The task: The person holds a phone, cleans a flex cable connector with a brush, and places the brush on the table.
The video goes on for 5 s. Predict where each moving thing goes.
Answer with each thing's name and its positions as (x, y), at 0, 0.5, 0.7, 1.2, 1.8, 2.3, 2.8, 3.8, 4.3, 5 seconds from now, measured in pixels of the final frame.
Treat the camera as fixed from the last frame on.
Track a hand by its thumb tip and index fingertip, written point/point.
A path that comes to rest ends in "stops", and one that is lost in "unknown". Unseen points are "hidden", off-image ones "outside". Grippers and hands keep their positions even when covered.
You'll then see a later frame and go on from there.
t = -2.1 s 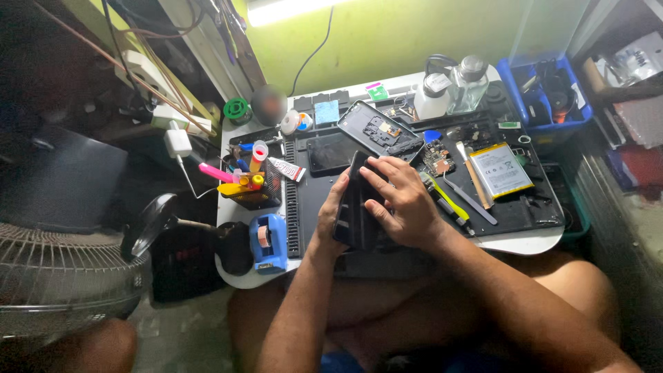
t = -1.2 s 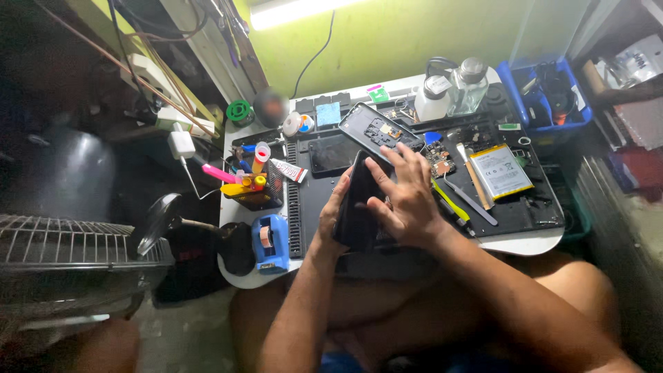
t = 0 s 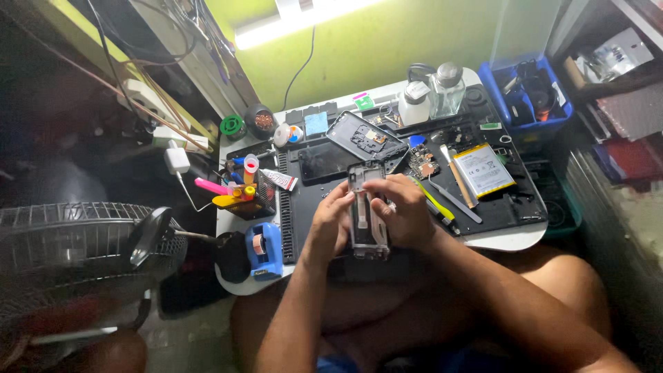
opened phone with copper flex cables: (368, 209) (368, 195) (367, 195) (366, 196) stops
right hand: (371, 201)/(360, 183) (368, 192)/(367, 166) (365, 192)/(366, 166) (362, 193)/(364, 165) (362, 192)/(364, 165) (362, 192)/(364, 164) (365, 192)/(379, 142) (381, 199)/(367, 157) (385, 198)/(371, 161) (382, 197)/(367, 163)

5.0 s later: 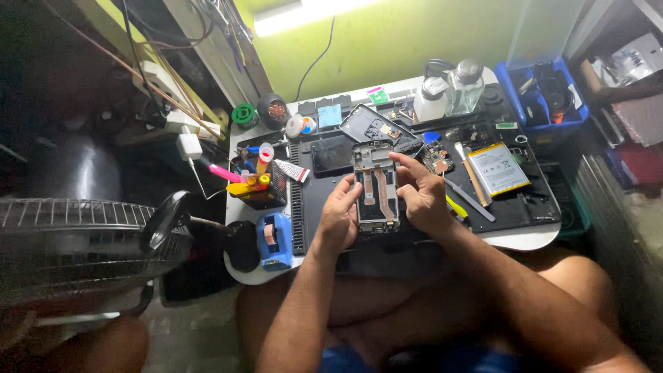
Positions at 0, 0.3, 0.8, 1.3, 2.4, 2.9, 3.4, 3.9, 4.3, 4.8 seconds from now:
left hand: (359, 183)/(366, 173) (362, 184)/(367, 173) (363, 185)/(367, 173) (362, 183)/(367, 172) (361, 184)/(366, 171) (371, 192)/(367, 171) stops
right hand: (397, 192)/(384, 157) (400, 191)/(389, 157) (396, 192)/(384, 156) (398, 191)/(387, 158) (387, 190)/(387, 155) (387, 187)/(387, 156) (384, 191)/(386, 147) stops

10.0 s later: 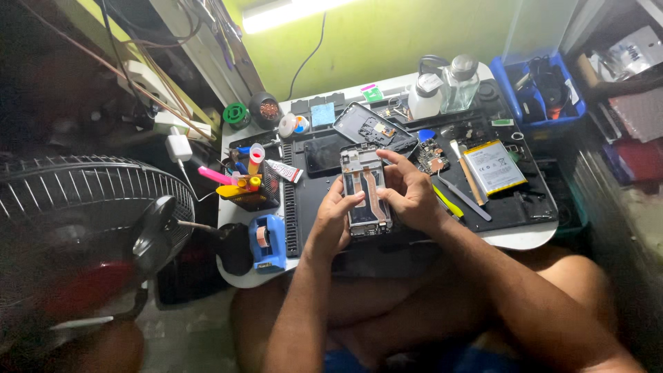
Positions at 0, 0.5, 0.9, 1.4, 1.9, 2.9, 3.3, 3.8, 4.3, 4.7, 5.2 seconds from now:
yellow-green tweezers: (450, 203) (450, 203) (450, 203) (450, 203) (450, 203) (450, 203) (450, 203) (450, 203) (439, 181) (439, 184) (453, 196)
right hand: (375, 191)/(373, 152) (374, 192)/(372, 154) (375, 187)/(372, 152) (375, 187)/(371, 153) (387, 180)/(391, 139) (440, 193)/(439, 188) (447, 207)/(451, 195) (454, 180)/(461, 175) (438, 197)/(439, 188) (436, 184)/(437, 181) (468, 181)/(469, 173)

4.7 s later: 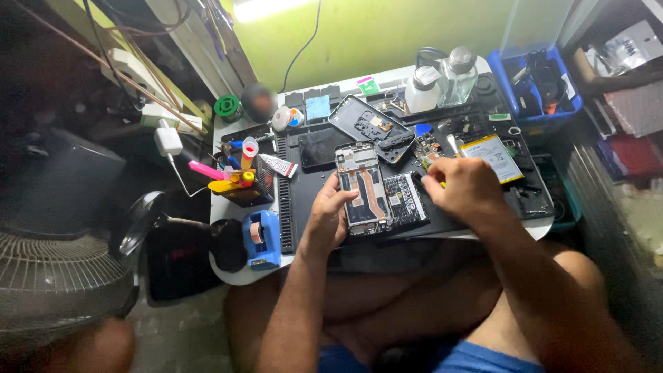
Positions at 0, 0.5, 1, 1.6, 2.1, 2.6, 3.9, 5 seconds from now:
wooden-handled brush: (455, 148) (454, 162) (418, 168) (407, 170) (392, 184) stops
yellow-green tweezers: (436, 177) (453, 192) stops
right hand: (431, 178)/(433, 175) (463, 175)/(464, 166) (416, 166)/(410, 155) (384, 180)/(381, 173) (374, 188)/(370, 184) (371, 192)/(368, 186) (377, 186)/(373, 183) (376, 191)/(370, 187)

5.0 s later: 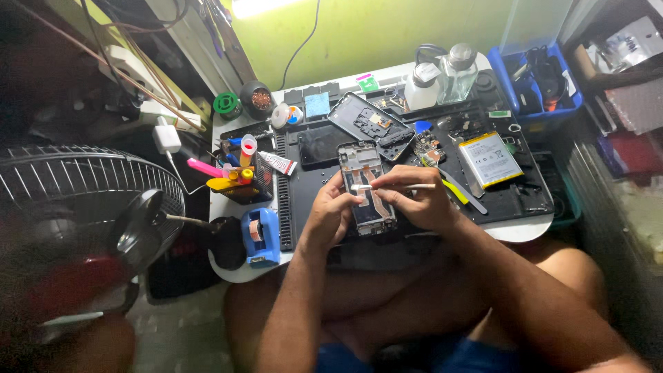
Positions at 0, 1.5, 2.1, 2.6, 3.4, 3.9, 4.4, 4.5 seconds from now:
wooden-handled brush: (395, 186) (395, 187) (394, 182) (392, 167) (401, 166) (406, 168) stops
right hand: (377, 190)/(371, 186) (377, 190)/(371, 188) (374, 183)/(370, 181) (369, 169)/(368, 168) (376, 166)/(373, 173) (387, 162)/(388, 173) (383, 167)/(390, 184) (386, 161)/(391, 179)

